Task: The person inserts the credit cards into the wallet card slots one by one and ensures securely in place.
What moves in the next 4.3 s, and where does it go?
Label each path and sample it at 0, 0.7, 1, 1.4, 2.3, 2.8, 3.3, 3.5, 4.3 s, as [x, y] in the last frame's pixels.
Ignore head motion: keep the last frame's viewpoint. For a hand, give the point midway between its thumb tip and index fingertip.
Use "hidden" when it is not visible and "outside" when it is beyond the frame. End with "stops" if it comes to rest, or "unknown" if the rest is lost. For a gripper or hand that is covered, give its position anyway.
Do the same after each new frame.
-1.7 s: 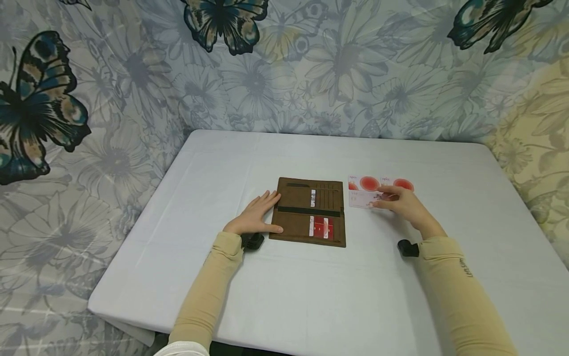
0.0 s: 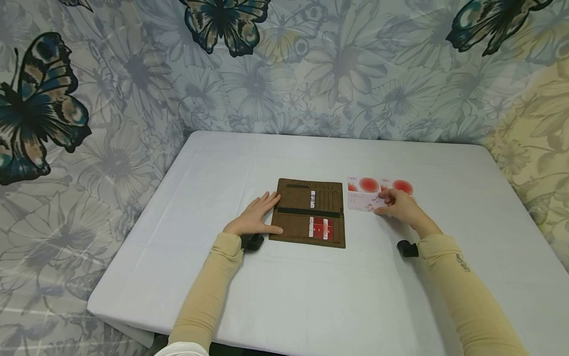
pale pink floral card: [365, 202] [365, 202] [366, 202] [368, 197] [342, 190] [334, 192] [331, 196] stops
right hand: [385, 204] [387, 203] [390, 201] [393, 195] [366, 188] [359, 190] [356, 194] stops

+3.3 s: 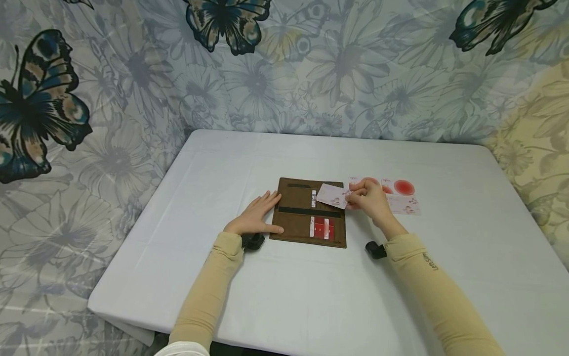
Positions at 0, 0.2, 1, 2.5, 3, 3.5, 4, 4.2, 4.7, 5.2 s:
pale pink floral card: [333, 196] [333, 199] [331, 200] [327, 199] [323, 199] [322, 199] stops
right hand: [358, 194] [357, 196] [353, 195] [346, 203] [340, 204] [337, 206] [333, 207] stops

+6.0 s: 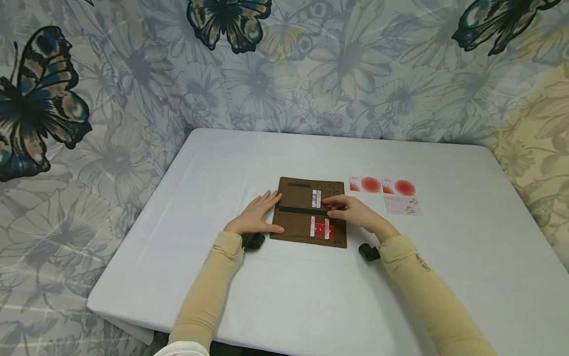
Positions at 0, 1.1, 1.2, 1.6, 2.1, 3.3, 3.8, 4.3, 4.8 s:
pale pink floral card: [403, 205] [403, 205] [403, 205] [403, 205] [407, 205] [405, 207] [404, 208] [393, 208] [367, 204]
right hand: [333, 208] [402, 199] [407, 199] [419, 199] [423, 203] [423, 207] [424, 205] [415, 204] [389, 201]

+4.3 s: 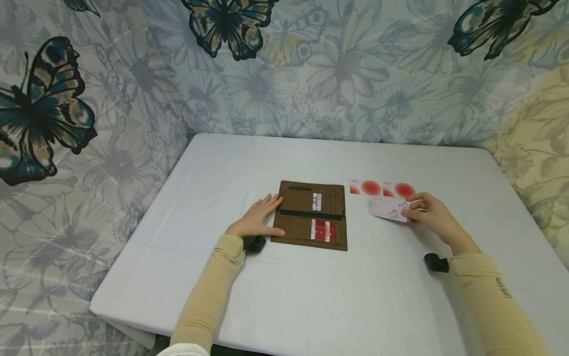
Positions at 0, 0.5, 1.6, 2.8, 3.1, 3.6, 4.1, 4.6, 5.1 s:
pale pink floral card: [389, 209] [364, 205] [338, 198] [336, 203] [334, 203] [333, 203] [333, 203] [330, 203] [328, 202]
right hand: [414, 207] [388, 204] [363, 198] [356, 200] [352, 198] [354, 201] [355, 208] [349, 207] [344, 208]

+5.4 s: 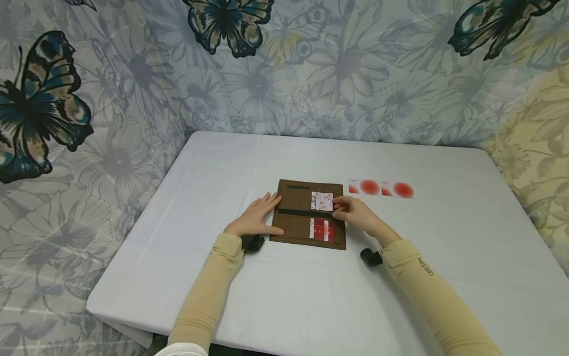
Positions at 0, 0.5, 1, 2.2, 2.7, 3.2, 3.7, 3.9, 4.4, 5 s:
right hand: [341, 209] [338, 211] [335, 212] [334, 210] [338, 208] [358, 200] [378, 187] stops

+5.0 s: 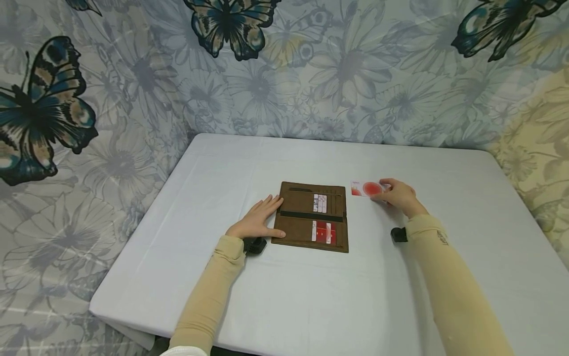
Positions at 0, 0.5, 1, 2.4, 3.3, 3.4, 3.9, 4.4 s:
card with red circle: [367, 189] [366, 190] [366, 189] [347, 197] [343, 205] stops
right hand: [384, 190] [385, 192] [388, 190] [371, 196] [368, 202] [368, 202] [365, 204] [359, 202]

